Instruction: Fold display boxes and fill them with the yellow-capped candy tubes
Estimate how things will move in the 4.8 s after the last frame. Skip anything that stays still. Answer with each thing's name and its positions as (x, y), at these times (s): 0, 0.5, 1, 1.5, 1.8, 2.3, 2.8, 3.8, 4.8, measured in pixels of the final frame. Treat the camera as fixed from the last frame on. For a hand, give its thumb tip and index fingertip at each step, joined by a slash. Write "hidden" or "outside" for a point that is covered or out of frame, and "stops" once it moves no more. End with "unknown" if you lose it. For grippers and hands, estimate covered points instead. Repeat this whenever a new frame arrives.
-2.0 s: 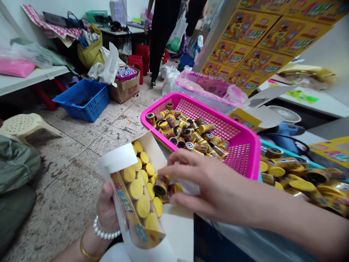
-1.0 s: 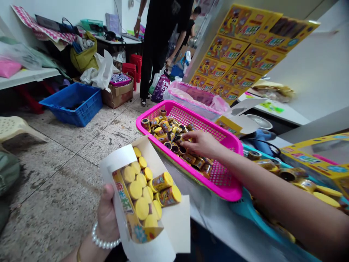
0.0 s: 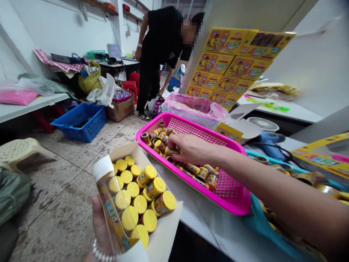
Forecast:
display box with clear window: hidden hidden (143, 196) (144, 205) (134, 213) (142, 216) (147, 206) (125, 209) (130, 210)
yellow-capped candy tube: hidden hidden (162, 192) (161, 189) (151, 196) (161, 200) (165, 192) (148, 192) (151, 194)
yellow-capped candy tube: hidden hidden (155, 180) (154, 177) (145, 183) (154, 185) (158, 180) (141, 180) (144, 181)
yellow-capped candy tube: hidden (172, 141) (148, 168) (147, 167) (138, 172) (147, 172) (150, 168) (134, 168) (138, 170)
yellow-capped candy tube: hidden hidden hidden hidden hidden (168, 143) (155, 146) (128, 158) (132, 160)
right hand: (173, 154)/(169, 148) (176, 149)/(168, 141) (168, 145)/(166, 141) (159, 150)/(162, 140) (173, 148)/(173, 144) (160, 150)/(166, 142) (153, 150)/(163, 145) (180, 163)/(170, 147) unknown

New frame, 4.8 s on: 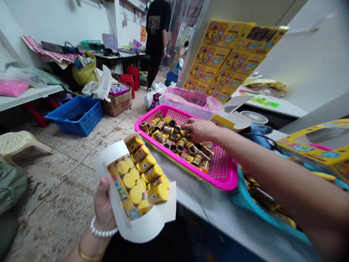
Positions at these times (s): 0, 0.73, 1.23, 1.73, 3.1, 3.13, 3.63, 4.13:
display box with clear window: (134, 187) (130, 193) (136, 191) (132, 179) (145, 188) (146, 189) (128, 188) (117, 204)
yellow-capped candy tube: (135, 145) (134, 146) (137, 146) (131, 145) (142, 147) (143, 147) (128, 148) (123, 158)
yellow-capped candy tube: hidden (148, 182) (152, 185) (145, 176) (160, 182) (161, 184) (145, 183) (131, 198)
yellow-capped candy tube: hidden (143, 154) (148, 165) (143, 160) (155, 167) (155, 167) (142, 165) (134, 178)
yellow-capped candy tube: hidden hidden hidden hidden (153, 148) (154, 149) (135, 156) (128, 167)
left hand: (106, 179)/(120, 165) (100, 188)/(110, 163) (107, 183)/(115, 169) (106, 176)/(118, 158) (117, 183)/(131, 165) (117, 183)/(131, 165) (96, 183)/(113, 160) (84, 191)/(107, 178)

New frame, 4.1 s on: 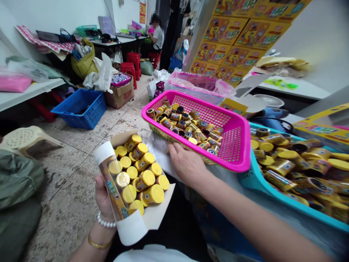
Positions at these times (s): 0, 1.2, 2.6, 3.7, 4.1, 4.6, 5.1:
display box with clear window: (130, 186) (151, 216) (161, 170) (161, 175) (161, 177) (155, 168) (152, 174)
yellow-capped candy tube: (133, 143) (151, 157) hidden hidden hidden hidden hidden
yellow-capped candy tube: (144, 180) (161, 191) (174, 167) (175, 171) (175, 173) (167, 164) (166, 170)
yellow-capped candy tube: hidden hidden (169, 153) (170, 156) (170, 158) (162, 151) (160, 158)
yellow-capped candy tube: (139, 151) hidden (160, 146) (162, 148) (163, 149) (155, 143) (153, 148)
yellow-capped candy tube: hidden hidden hidden (160, 128) (166, 126) (149, 132) (147, 137)
left hand: (98, 175)/(118, 162) (117, 192)/(142, 188) (132, 162)/(145, 155) unknown
right hand: (173, 154)/(166, 149) (157, 196)/(154, 176) (188, 133)/(180, 128) (162, 131)/(166, 126) (165, 132)/(171, 130) (175, 132)/(169, 135) (192, 132)/(191, 135)

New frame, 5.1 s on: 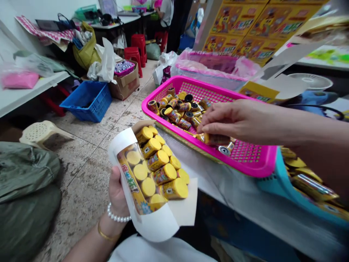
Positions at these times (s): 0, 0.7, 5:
display box with clear window: (148, 178) (152, 188) hidden
yellow-capped candy tube: (165, 174) (168, 182) hidden
yellow-capped candy tube: (158, 161) (162, 167) hidden
left hand: (117, 164)/(140, 152) (124, 172)/(139, 166) unknown
right hand: (200, 127)/(199, 131) (217, 147)/(213, 149) (219, 145)/(218, 149)

